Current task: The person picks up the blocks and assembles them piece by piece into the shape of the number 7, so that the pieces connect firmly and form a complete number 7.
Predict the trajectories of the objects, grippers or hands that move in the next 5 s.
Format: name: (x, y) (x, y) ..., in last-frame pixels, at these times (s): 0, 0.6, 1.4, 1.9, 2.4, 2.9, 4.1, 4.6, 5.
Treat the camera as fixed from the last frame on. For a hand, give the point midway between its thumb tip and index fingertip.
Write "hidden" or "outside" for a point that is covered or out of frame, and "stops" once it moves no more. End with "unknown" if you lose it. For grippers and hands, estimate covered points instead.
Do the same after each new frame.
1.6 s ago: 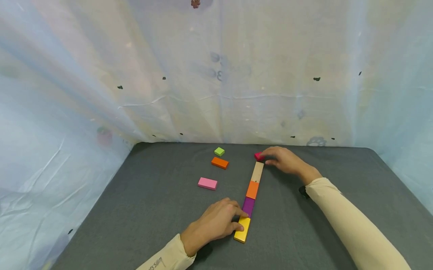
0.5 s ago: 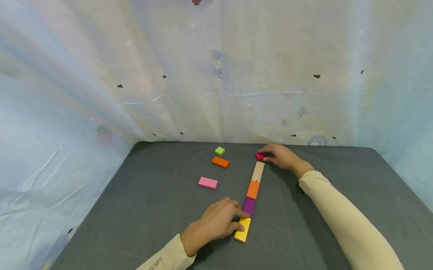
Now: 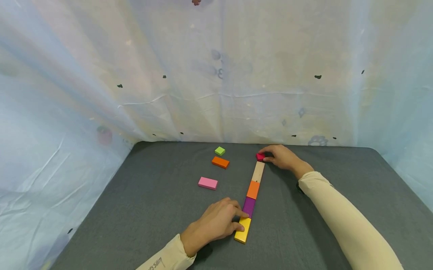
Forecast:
left hand: (244, 225) (244, 224) (244, 224) (245, 225) (245, 223) (244, 223) (244, 225) (244, 224) (234, 202)

